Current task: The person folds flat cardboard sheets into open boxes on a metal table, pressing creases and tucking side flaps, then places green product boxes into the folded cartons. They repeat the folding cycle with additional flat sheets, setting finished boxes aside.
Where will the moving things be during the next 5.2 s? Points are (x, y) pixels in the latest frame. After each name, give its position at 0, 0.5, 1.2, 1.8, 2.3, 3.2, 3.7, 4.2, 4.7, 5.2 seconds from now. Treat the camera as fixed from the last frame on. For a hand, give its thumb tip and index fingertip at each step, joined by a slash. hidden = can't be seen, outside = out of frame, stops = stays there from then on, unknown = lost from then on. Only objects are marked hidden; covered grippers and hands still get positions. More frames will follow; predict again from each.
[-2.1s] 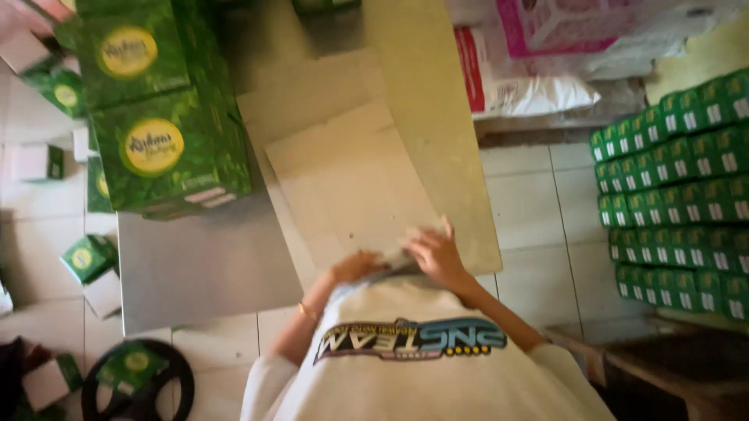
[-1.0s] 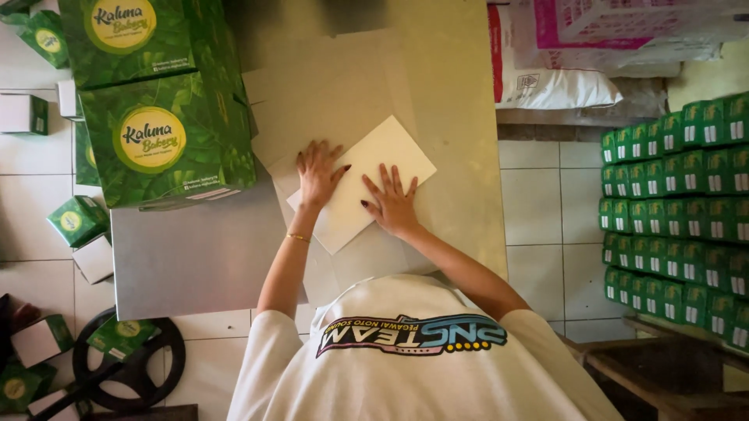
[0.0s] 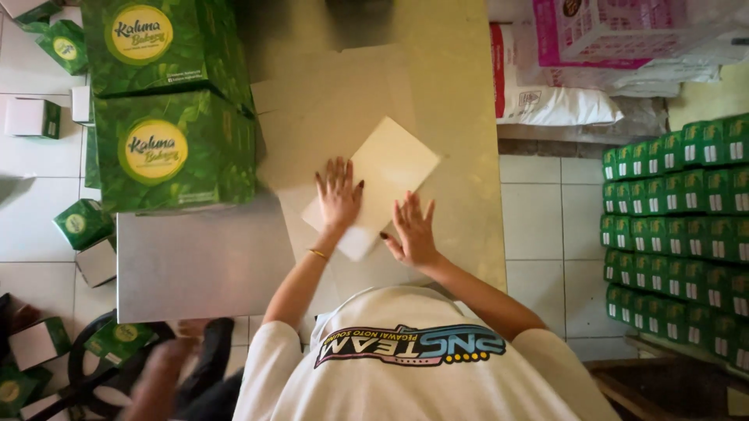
green and white cardboard box blank: (373, 187) (423, 222) (415, 224) (409, 221) (402, 225) (405, 218) (388, 185) (367, 198) (365, 194) (364, 208)
left hand: (366, 184)/(350, 161) (420, 221)/(398, 194) (418, 203)/(402, 174) (404, 213)/(389, 185) (386, 203)/(373, 194) (395, 227)/(403, 212) (407, 223)/(418, 201) (411, 284)/(418, 282) (384, 224)/(371, 195) (404, 225)/(381, 194)
right hand: (381, 232)/(392, 196) (415, 194)/(429, 168) (424, 205)/(446, 181) (418, 210)/(444, 183) (412, 214)/(434, 189) (427, 202)/(429, 181) (411, 193)/(400, 178) (384, 209)/(391, 193) (400, 176)/(411, 145) (402, 170)/(415, 144)

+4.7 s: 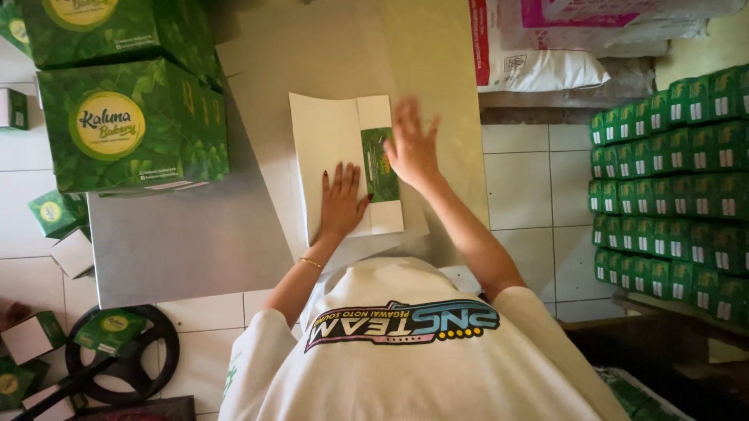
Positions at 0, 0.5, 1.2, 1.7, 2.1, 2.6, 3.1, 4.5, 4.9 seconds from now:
green and white cardboard box blank: (349, 166) (348, 180) (359, 179) (376, 179) (373, 178) (365, 192) (371, 193) (360, 171) (389, 191)
left hand: (370, 197)/(356, 167) (390, 196)/(366, 166) (321, 187)/(306, 171) (352, 190)/(350, 186) (313, 186)/(291, 181) (321, 197)/(304, 174) (336, 180)/(320, 162) (346, 171)/(320, 143) (352, 182)/(327, 146)
right hand: (383, 145)/(393, 112) (386, 140)/(398, 111) (387, 170)/(402, 140) (408, 181)/(403, 183) (428, 176)/(407, 172) (412, 188)/(398, 189) (395, 198)/(412, 164) (361, 225)/(354, 190) (474, 211)/(491, 181)

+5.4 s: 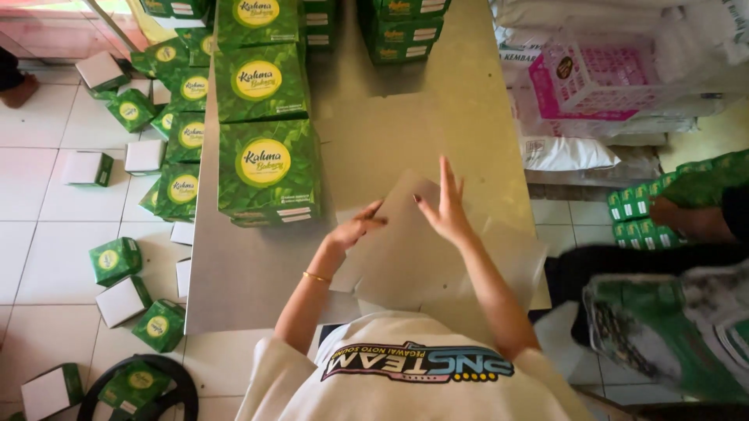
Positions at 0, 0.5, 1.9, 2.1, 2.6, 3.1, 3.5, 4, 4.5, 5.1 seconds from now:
green and white cardboard box blank: (427, 255) (461, 266) (429, 281) (427, 279) (421, 267) (425, 249) (417, 236) (415, 242) (394, 245) (363, 261)
left hand: (379, 223)/(383, 198) (365, 210)/(383, 212) (372, 250)/(369, 225) (372, 248)/(374, 229) (376, 252)/(360, 230) (379, 247)/(368, 224) (373, 243)/(359, 222) (370, 235)/(355, 224) (344, 239)/(328, 227) (305, 251)/(289, 237)
right hand: (417, 199)/(444, 160) (378, 243)/(372, 235) (401, 252)/(390, 234) (398, 260)/(390, 237) (412, 230)/(407, 209) (417, 204)/(419, 188) (423, 216)/(414, 214) (425, 193)/(419, 178) (453, 169)/(444, 144) (439, 183)/(435, 171)

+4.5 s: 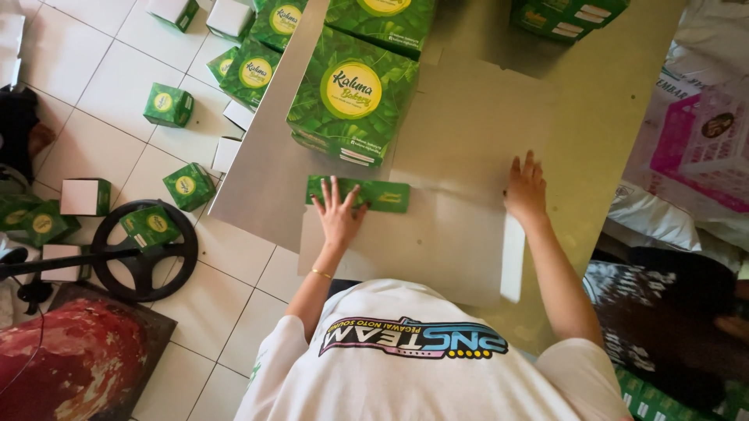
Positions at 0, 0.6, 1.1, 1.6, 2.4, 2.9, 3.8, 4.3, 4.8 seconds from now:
green and white cardboard box blank: (412, 234) (375, 234) (376, 234) (386, 232) (380, 249) (378, 246) (463, 236) (442, 176) (456, 190)
left hand: (367, 204)/(357, 185) (324, 197)/(315, 177) (327, 194)/(322, 173) (333, 197)/(329, 176) (343, 198)/(342, 178) (408, 212)/(408, 186) (334, 243)/(331, 223) (340, 231)/(336, 208) (382, 212)/(377, 198)
right hand: (513, 187)/(519, 155) (490, 193)/(492, 179) (483, 234)/(476, 220) (471, 231)/(486, 211) (431, 266)/(422, 221) (436, 245)/(439, 226) (579, 180)/(567, 187) (427, 200)/(422, 165) (432, 275)/(462, 258)

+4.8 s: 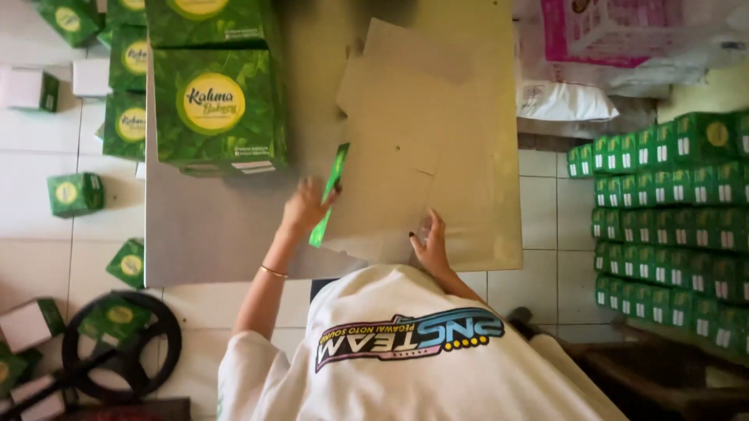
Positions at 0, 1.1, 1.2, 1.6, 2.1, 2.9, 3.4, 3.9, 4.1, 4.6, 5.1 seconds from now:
green and white cardboard box blank: (396, 149) (369, 115) (369, 118) (384, 109) (386, 112) (382, 109) (385, 110) (384, 115) (386, 114) (393, 128) (394, 138)
left hand: (338, 198)/(328, 189) (320, 199)/(313, 208) (325, 204)/(315, 213) (347, 198)/(329, 202) (344, 201)/(330, 204) (339, 201)/(326, 204) (338, 203)/(327, 205) (339, 203)/(325, 207) (340, 201)/(326, 204) (370, 225)/(362, 235) (389, 246)/(381, 258)
right hand: (411, 235)/(430, 208) (434, 197)/(442, 173) (438, 196)/(447, 174) (451, 186)/(463, 159) (469, 174)/(489, 167) (460, 190)/(468, 167) (450, 193)/(467, 166) (441, 197)/(461, 183) (427, 208)/(432, 197) (435, 184)/(451, 174) (450, 170)/(475, 155)

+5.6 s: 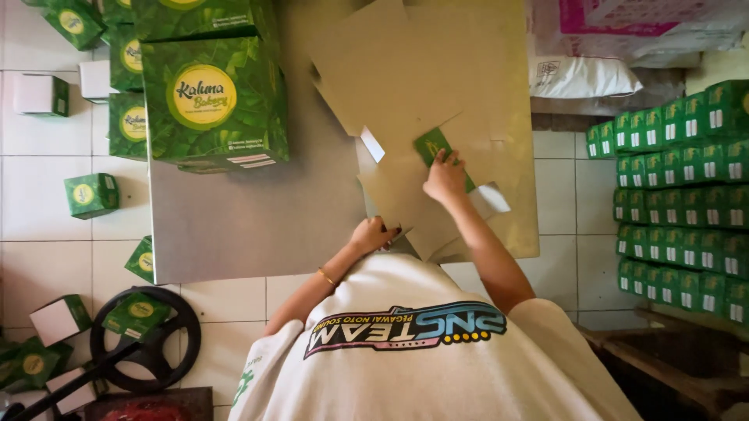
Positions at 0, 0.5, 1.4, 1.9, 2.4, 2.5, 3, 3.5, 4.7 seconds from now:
green and white cardboard box blank: (410, 126) (413, 131) (415, 199) (417, 202) (415, 209) (414, 206) (422, 214) (415, 219) (439, 220)
left hand: (398, 231)/(389, 230) (414, 245)/(420, 218) (383, 250)/(388, 213) (381, 252)/(389, 214) (381, 251)/(388, 214) (382, 250)/(389, 213) (386, 247)/(388, 218) (364, 204)/(349, 193) (357, 205)/(349, 184)
right hand: (434, 183)/(449, 148) (450, 188)/(456, 163) (421, 180)/(421, 153) (420, 167)/(427, 153) (399, 201)/(413, 186) (392, 176)/(403, 160) (367, 200)/(373, 177) (369, 209)/(371, 177) (423, 165)/(418, 145)

